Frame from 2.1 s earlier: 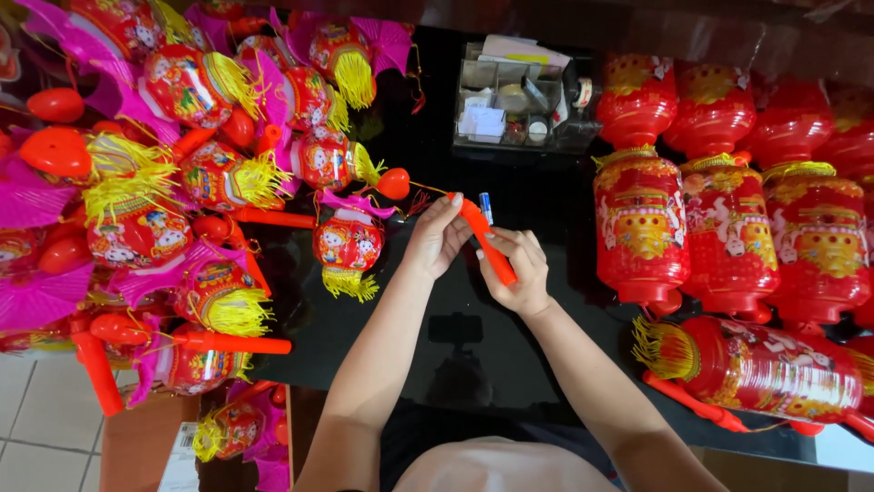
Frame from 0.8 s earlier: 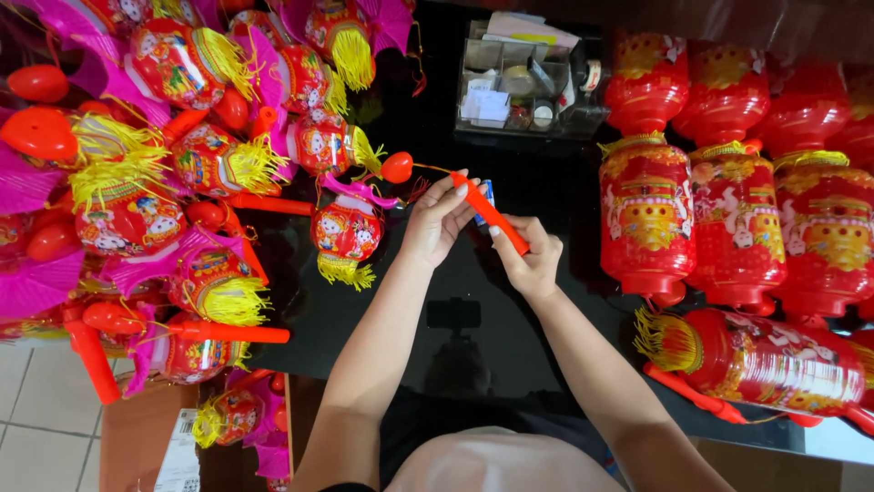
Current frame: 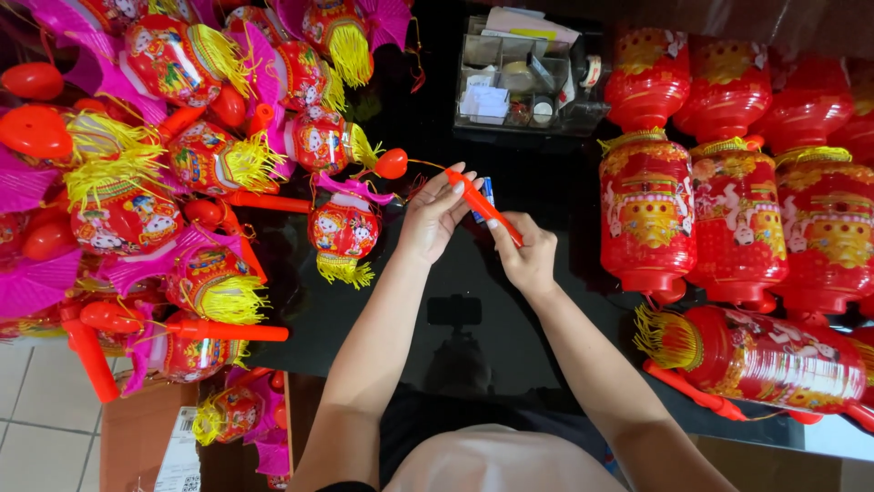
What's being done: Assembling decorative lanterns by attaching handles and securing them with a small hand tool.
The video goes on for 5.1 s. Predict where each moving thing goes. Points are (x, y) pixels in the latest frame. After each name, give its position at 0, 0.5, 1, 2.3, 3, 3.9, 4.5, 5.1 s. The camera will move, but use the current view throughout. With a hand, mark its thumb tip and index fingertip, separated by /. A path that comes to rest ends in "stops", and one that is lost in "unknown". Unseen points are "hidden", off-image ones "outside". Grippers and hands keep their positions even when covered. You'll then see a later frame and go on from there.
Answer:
small red lantern with pink roof and yellow tassel: (343, 228) (343, 228) (343, 228) (343, 228) (343, 228) (343, 228) (446, 254) outside
red plastic lantern handle: (485, 208) (485, 206) (486, 207) (484, 205) (483, 204) (487, 200) (552, 234) (241, 429)
left hand: (464, 186)/(463, 163) (464, 186)/(463, 163) (461, 184)/(460, 162) (461, 183)/(460, 164) (463, 183)/(461, 165) (476, 197)/(471, 163) (443, 314)/(390, 269) outside/(191, 472)
right hand: (493, 220)/(495, 220) (488, 223)/(500, 212) (490, 218)/(503, 213) (488, 218)/(501, 223) (492, 217)/(500, 224) (519, 214)/(499, 238) (555, 225)/(530, 254) (273, 434)/(272, 417)

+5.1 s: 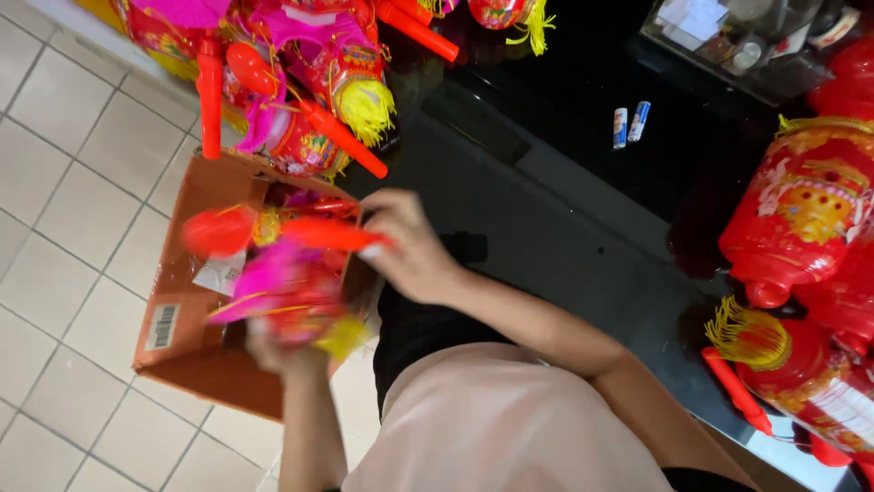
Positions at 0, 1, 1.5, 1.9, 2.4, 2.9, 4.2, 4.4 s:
small red lantern with pink roof and yellow tassel: (289, 290) (315, 285) stops
red plastic lantern handle: (335, 235) (317, 203) stops
small red lantern with pink roof and yellow tassel: outside outside outside outside outside (628, 41) (648, 203) (612, 202)
left hand: (282, 292)/(273, 254) (619, 54)/(620, 2) unknown
right hand: (365, 252)/(364, 239) (575, 128)/(622, 85) (575, 123)/(605, 94) (575, 121)/(605, 92) (583, 116)/(607, 87) (619, 118)/(697, 66) (871, 112)/(822, 82) (871, 109)/(796, 95)

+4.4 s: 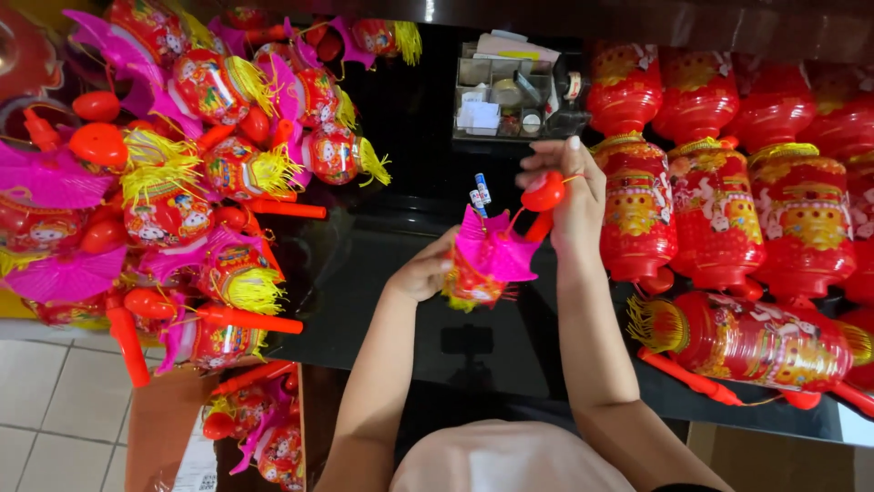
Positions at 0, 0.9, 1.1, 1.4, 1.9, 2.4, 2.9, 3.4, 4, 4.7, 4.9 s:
small red lantern with pink roof and yellow tassel: (485, 262) (464, 218) (468, 219) (468, 217) (469, 219) (477, 218) (485, 219) (474, 221) (452, 213) (424, 202) (421, 202)
red plastic lantern handle: (538, 228) (507, 260) (511, 259) (508, 257) (510, 254) (516, 252) (516, 253) (508, 259) (510, 255) (543, 242) (527, 246)
left hand: (453, 268)/(472, 235) (431, 238)/(476, 223) (486, 266)/(484, 243) (492, 255)/(478, 249) (493, 263)/(489, 235) (490, 256)/(478, 261) (447, 253)/(442, 190) (496, 274)/(481, 228) (485, 244)/(467, 232) (464, 226)/(434, 237) (456, 224)/(429, 240)
right hand: (576, 142)/(535, 149) (492, 181)/(489, 192) (492, 176)/(488, 192) (494, 174)/(491, 189) (495, 172)/(490, 185) (508, 169)/(499, 183) (519, 164)/(515, 175) (498, 173)/(494, 193) (490, 177)/(485, 183) (520, 178)/(505, 163) (497, 223)/(492, 189)

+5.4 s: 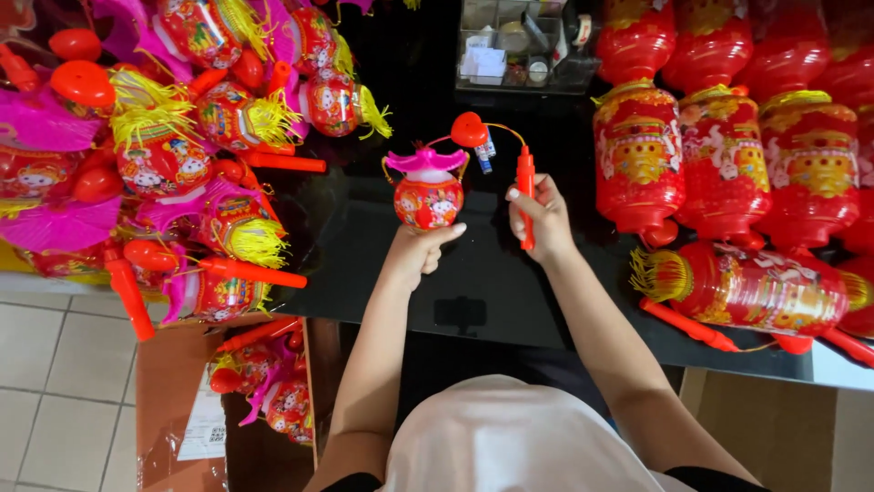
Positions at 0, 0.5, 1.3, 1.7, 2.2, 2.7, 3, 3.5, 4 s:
small red lantern with pink roof and yellow tassel: (427, 198) (456, 208) (455, 209) (455, 209) (455, 209) (465, 216) (466, 220) (460, 212) (458, 212)
red plastic lantern handle: (526, 198) (527, 186) (512, 186) (516, 184) (521, 185) (510, 202) (511, 206) (529, 197) (522, 203)
left hand: (461, 227)/(431, 240) (488, 243)/(472, 230) (485, 244)/(470, 224) (486, 245)/(471, 225) (487, 243)/(471, 224) (494, 257)/(477, 223) (481, 252)/(462, 197) (466, 236)/(455, 201) (450, 225)/(453, 199)
right hand: (515, 191)/(520, 181) (523, 184)/(521, 171) (514, 190)/(499, 195) (518, 190)/(501, 192) (517, 191)/(505, 184) (494, 211)/(495, 180) (498, 209)/(489, 186) (532, 182)/(511, 180) (526, 185)/(498, 187)

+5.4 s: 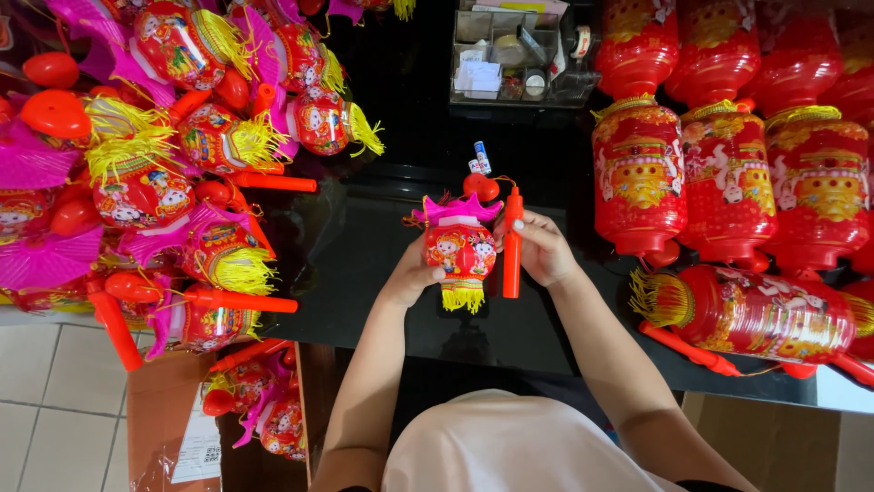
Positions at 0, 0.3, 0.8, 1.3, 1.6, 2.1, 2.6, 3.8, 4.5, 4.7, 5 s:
small red lantern with pink roof and yellow tassel: (460, 249) (460, 248) (448, 237) (438, 236) (442, 246) (438, 251) (476, 233) (417, 231) (452, 249) (427, 252) (395, 239)
red plastic lantern handle: (512, 243) (512, 243) (515, 229) (515, 224) (526, 216) (526, 219) (516, 237) (545, 227) (540, 212) (551, 231) (502, 209)
left hand: (450, 275)/(462, 231) (454, 275)/(461, 228) (470, 278)/(448, 226) (458, 261)/(437, 236) (450, 265)/(433, 259) (455, 268)/(434, 232) (448, 248)/(445, 222) (370, 220)/(426, 220) (470, 270)/(423, 244) (461, 271)/(410, 232) (417, 246)/(375, 230)
right hand: (515, 224)/(497, 215) (514, 226)/(497, 216) (503, 232)/(505, 217) (498, 228)/(507, 209) (508, 235)/(515, 220) (514, 228)/(516, 194) (510, 232)/(490, 211) (554, 197)/(528, 206) (518, 235)/(525, 222) (531, 224)/(532, 209) (500, 220)/(499, 214)

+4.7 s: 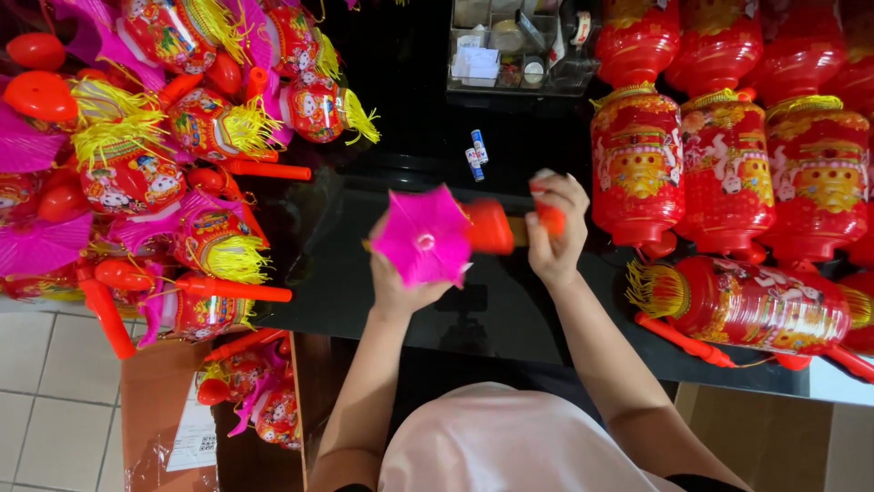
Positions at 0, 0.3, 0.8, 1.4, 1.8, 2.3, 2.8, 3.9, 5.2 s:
small red lantern with pink roof and yellow tassel: (423, 242) (391, 228) (364, 219) stops
red plastic lantern handle: (549, 220) (499, 199) (506, 218) (491, 186) (493, 187) (494, 186) (494, 182) (492, 180) (508, 172)
left hand: (457, 260)/(405, 221) (413, 236)/(370, 219) (489, 227)/(481, 228) (485, 177)/(488, 163) (475, 172)/(473, 159) (468, 167)/(468, 160) (465, 162)/(466, 158) (466, 158)/(464, 157) (464, 166)/(465, 164)
right hand: (528, 213)/(530, 198) (497, 210)/(497, 204) (504, 204)/(488, 203) (509, 202)/(490, 197) (504, 202)/(503, 199) (510, 202)/(514, 202) (514, 200)/(519, 182) (518, 192)/(512, 176) (520, 191)/(523, 171)

